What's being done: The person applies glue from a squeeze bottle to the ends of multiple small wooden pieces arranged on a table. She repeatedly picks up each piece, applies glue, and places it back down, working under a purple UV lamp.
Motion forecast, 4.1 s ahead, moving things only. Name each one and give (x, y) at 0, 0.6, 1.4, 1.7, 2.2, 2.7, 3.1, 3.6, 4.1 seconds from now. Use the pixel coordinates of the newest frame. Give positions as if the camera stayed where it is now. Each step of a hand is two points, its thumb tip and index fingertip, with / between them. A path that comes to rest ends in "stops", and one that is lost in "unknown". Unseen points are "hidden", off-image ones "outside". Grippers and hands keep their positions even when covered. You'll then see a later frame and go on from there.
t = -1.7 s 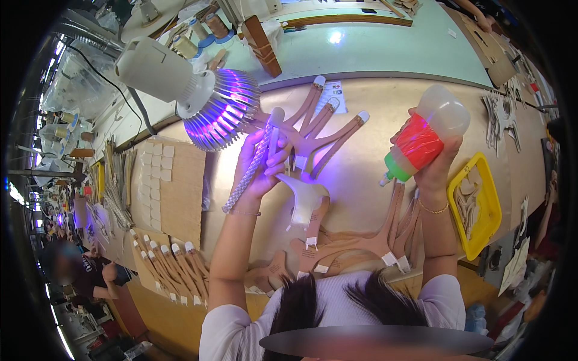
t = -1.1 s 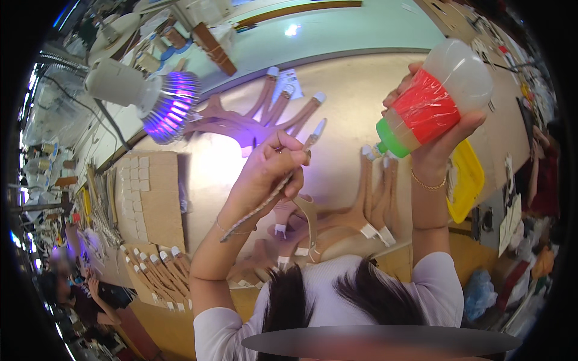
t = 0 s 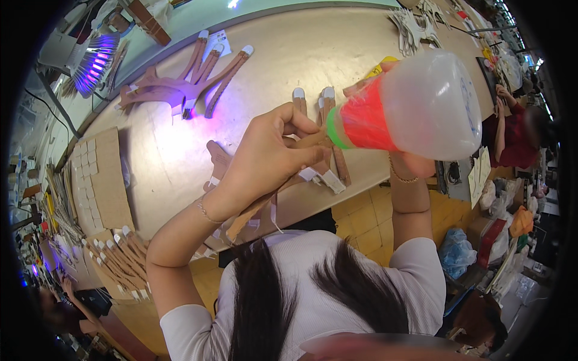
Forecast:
glue squeeze bottle with red tape and green cap: (402, 110) (399, 112) (400, 104) (398, 110) (406, 106) (402, 94) (410, 95) (417, 88) (417, 99)
left hand: (328, 152)/(313, 135) (320, 154)/(305, 137) (314, 152)/(299, 135) (318, 148)/(299, 132) (311, 147)/(294, 130) (312, 152)/(295, 135) (315, 146)/(294, 132) (311, 153)/(293, 139) (308, 145)/(287, 132)
right hand: (427, 91)/(391, 61) (453, 113)/(403, 60) (449, 134)/(408, 59) (425, 114)/(401, 62) (441, 184)/(420, 55) (424, 146)/(417, 55) (447, 161)/(429, 58) (418, 128)/(424, 48) (453, 174)/(423, 52)

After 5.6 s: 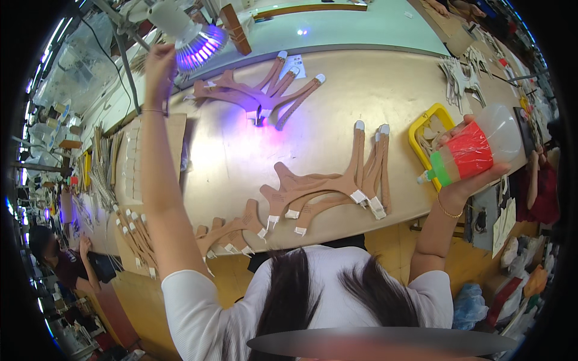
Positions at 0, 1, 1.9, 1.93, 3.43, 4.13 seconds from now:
glue squeeze bottle with red tape and green cap: (472, 148) (465, 146) (444, 121) (442, 118) (435, 114) (436, 124)
tan branched strap piece with white tip: (167, 92) (235, 100) stops
tan branched strap piece with white tip: (345, 184) (352, 180) (216, 160) (214, 157) (363, 128) (370, 147)
left hand: (177, 47)/(176, 43) (360, 153)/(344, 145) (210, 97)/(228, 95) (208, 94)/(224, 94) (365, 153)/(360, 138) (368, 165)/(357, 146)
right hand: (509, 171)/(467, 113) (504, 160)/(454, 115) (484, 128)/(433, 97) (480, 123)/(428, 94) (471, 178)/(426, 74) (438, 144)/(429, 89)

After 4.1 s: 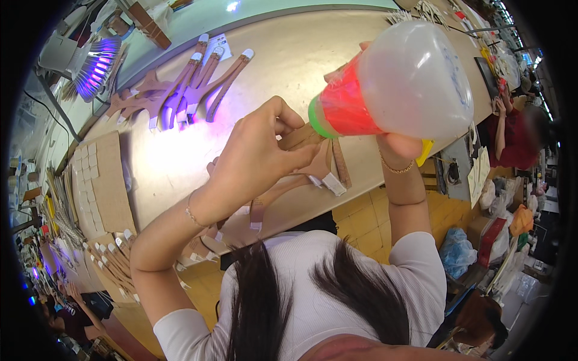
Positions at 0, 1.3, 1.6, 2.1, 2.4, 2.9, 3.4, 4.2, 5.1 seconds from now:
glue squeeze bottle with red tape and green cap: (388, 88) (398, 88) (397, 96) (398, 86) (399, 83) (413, 96) (407, 93) (416, 69) (436, 83)
tan branched strap piece with white tip: (291, 142) (281, 136) (280, 136) (283, 139) (282, 139) (279, 135) (283, 142) (67, 171) (159, 108)
left hand: (309, 148)/(292, 128) (299, 144)/(280, 122) (300, 145)/(278, 123) (306, 148)/(282, 130) (303, 147)/(279, 129) (301, 144)/(276, 127) (306, 151)/(281, 132) (49, 112)/(45, 109) (288, 135)/(284, 125)
right hand: (394, 115)/(375, 44) (393, 147)/(405, 43) (429, 189)/(405, 43) (442, 185)/(407, 39) (422, 157)/(397, 37) (453, 156)/(422, 50) (439, 177)/(410, 42) (466, 103)/(423, 34) (493, 121)/(431, 46)

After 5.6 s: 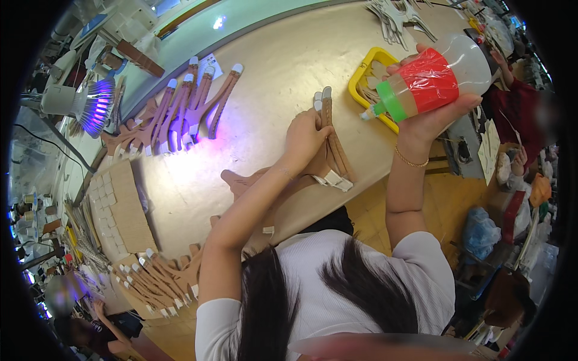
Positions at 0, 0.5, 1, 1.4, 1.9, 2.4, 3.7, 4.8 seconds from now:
glue squeeze bottle with red tape and green cap: (429, 80) (426, 70) (402, 47) (376, 44) (354, 39) (289, 34) (212, 84) (213, 80)
tan branched strap piece with white tip: (315, 164) (233, 149) (119, 266) (135, 195) (156, 153) (176, 128) (210, 140) (205, 138)
left hand: (332, 133)/(317, 124) (220, 96)/(243, 90) (60, 256)/(72, 207) (111, 141)/(127, 130) (151, 108)/(174, 106) (188, 129)/(186, 124) (224, 142)/(213, 142) (219, 137)/(210, 139)
right hand: (485, 106)/(421, 45) (477, 89)/(415, 39) (456, 59)/(384, 20) (434, 48)/(356, 16) (406, 35)/(337, 17) (329, 22)/(283, 12) (210, 128)/(212, 58) (206, 121)/(213, 57)

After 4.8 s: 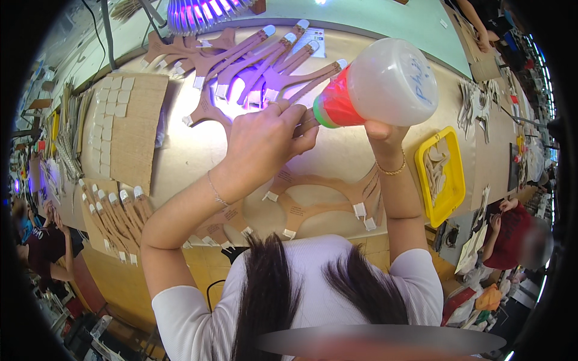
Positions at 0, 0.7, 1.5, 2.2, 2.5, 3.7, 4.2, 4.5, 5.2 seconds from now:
glue squeeze bottle with red tape and green cap: (375, 88) (369, 81) (392, 87) (402, 102) (408, 90) (458, 138) (481, 161) (480, 178) (426, 171)
tan branched strap piece with white tip: (303, 124) (310, 129) (312, 127) (317, 127) (304, 148) (254, 91) (244, 89) stops
left hand: (310, 128)/(297, 123) (313, 134)/(299, 126) (310, 135)/(303, 118) (316, 137)/(302, 126) (305, 152)/(300, 132) (281, 69)/(272, 51) (371, 173)/(365, 157) (374, 173)/(368, 153) (368, 108)/(371, 98)
right hand: (357, 131)/(372, 57) (336, 130)/(371, 51) (372, 130)/(389, 61) (387, 143)/(400, 68) (391, 123)/(420, 67) (472, 166)/(476, 120) (503, 200)/(491, 137) (501, 213)/(492, 155) (452, 174)/(420, 153)

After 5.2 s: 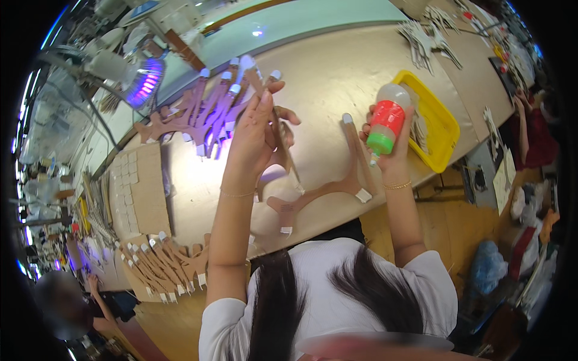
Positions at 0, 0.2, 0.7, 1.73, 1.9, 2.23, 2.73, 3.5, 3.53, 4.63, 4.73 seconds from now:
glue squeeze bottle with red tape and green cap: (387, 120) (386, 110) (352, 98) (342, 73) (330, 63) (291, 106) (292, 109) (294, 101) (293, 101) (298, 102) (292, 102)
tan branched strap piece with white tip: (280, 149) (198, 179) (156, 199) (201, 132) (223, 138) (243, 149) (241, 156) (249, 162) (249, 164) (240, 155) (240, 155)
left hand: (268, 94)/(281, 87) (170, 145)/(194, 115) (135, 138)/(156, 126) (207, 120)/(223, 120) (240, 142)/(234, 127) (257, 159)/(246, 143) (262, 161)/(250, 153) (266, 171)/(252, 155) (265, 171)/(252, 155) (259, 160)/(247, 146) (260, 161)/(248, 146)
right hand: (415, 107)/(373, 107) (413, 96)/(371, 97) (377, 77)/(335, 88) (371, 54)/(326, 62) (370, 57)/(323, 41) (330, 163)/(286, 69) (281, 115)/(277, 77) (290, 141)/(290, 66) (303, 142)/(290, 65) (319, 147)/(292, 63) (338, 162)/(286, 64)

